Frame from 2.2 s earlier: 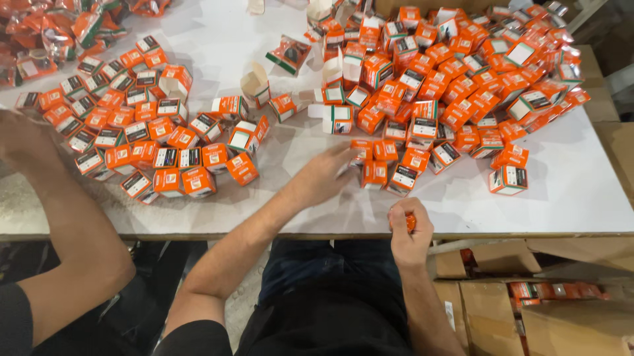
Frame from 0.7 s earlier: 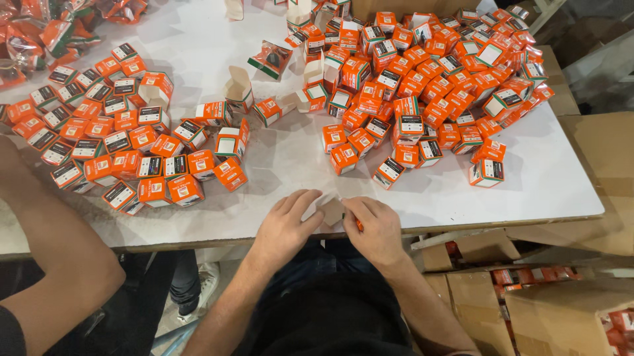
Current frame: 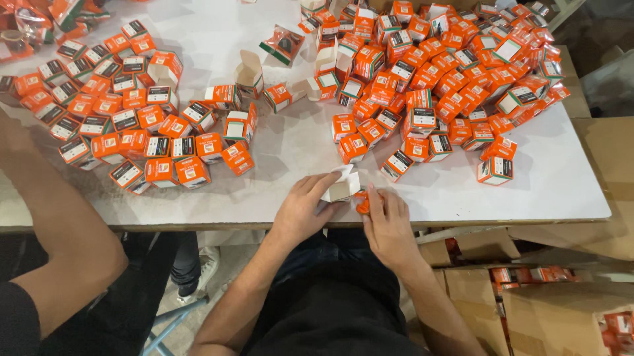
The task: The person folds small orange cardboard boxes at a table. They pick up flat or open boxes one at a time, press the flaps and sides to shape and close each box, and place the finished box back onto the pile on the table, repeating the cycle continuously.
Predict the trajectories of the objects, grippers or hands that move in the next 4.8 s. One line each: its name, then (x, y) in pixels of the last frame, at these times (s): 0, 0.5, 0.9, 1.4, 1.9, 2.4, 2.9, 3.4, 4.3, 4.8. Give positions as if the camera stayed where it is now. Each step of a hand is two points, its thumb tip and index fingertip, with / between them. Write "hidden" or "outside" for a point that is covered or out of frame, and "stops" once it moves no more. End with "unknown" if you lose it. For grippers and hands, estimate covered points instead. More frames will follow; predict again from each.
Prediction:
orange plastic packet with a part: (364, 203) (343, 198) (345, 194) (345, 193) (343, 184) hidden hidden hidden hidden hidden
left hand: (338, 205)/(337, 172) (342, 213)/(343, 178) (341, 211)/(342, 178) (337, 213)/(339, 186) (334, 205)/(338, 185) (333, 207)/(335, 191) (335, 209)/(329, 187) (338, 212)/(335, 192) (335, 211)/(330, 202) (334, 212)/(331, 186)
right hand: (365, 218)/(375, 184) (354, 208)/(345, 189) (347, 194)/(351, 188) (354, 202)/(355, 187) (355, 201)/(362, 177) (347, 200)/(344, 181) (348, 212)/(342, 192) (348, 205)/(348, 196) (344, 213)/(344, 198) (353, 209)/(341, 198)

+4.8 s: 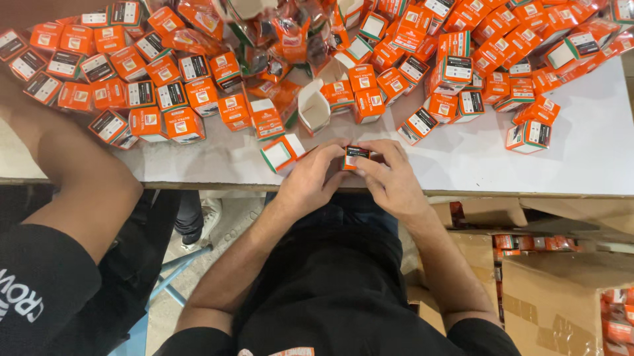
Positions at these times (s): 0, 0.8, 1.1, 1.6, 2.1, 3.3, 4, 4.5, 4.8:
small orange cardboard box: (357, 158) (356, 158) (405, 82) (426, 39) stops
small orange cardboard box: (283, 152) (283, 152) (283, 152) (231, 160) (251, 113) (337, 164) (345, 163) (341, 168) (335, 163)
orange plastic packet with a part: hidden hidden hidden (337, 30) (385, 135) hidden (383, 157) (384, 167) (370, 163)
left hand: (343, 176)/(343, 149) (346, 179)/(342, 171) (348, 187)/(343, 166) (277, 171)/(259, 136) (287, 130)/(273, 85) (348, 178)/(340, 142) (349, 177)/(350, 149) (352, 173)/(348, 138) (345, 173)/(346, 139)
right hand: (364, 174)/(353, 162) (362, 183)/(348, 165) (406, 98)/(420, 87) (338, 25)/outside (418, 122)/(397, 103) (374, 154)/(373, 144) (368, 149)/(385, 135) (370, 175)/(392, 162) (344, 168)/(345, 149)

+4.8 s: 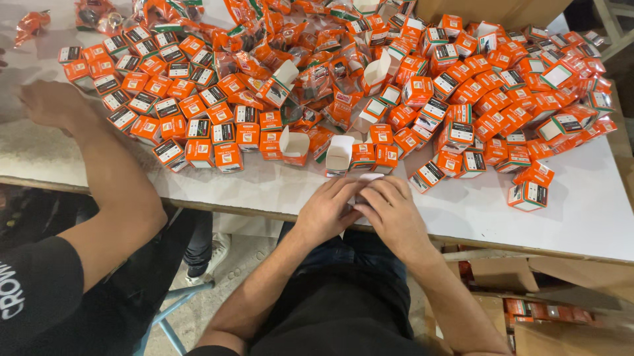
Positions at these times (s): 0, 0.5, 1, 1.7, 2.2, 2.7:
orange plastic packet with a part: (383, 206) (364, 201) (365, 199) hidden hidden hidden
left hand: (360, 213)/(364, 183) (366, 214)/(366, 185) (360, 215)/(361, 193) (362, 214)/(362, 197) (355, 216)/(353, 194) (354, 222)/(355, 213)
right hand: (360, 209)/(363, 192) (370, 199)/(373, 189) (367, 208)/(372, 189) (371, 198)/(372, 191) (367, 213)/(365, 196) (367, 220)/(364, 202)

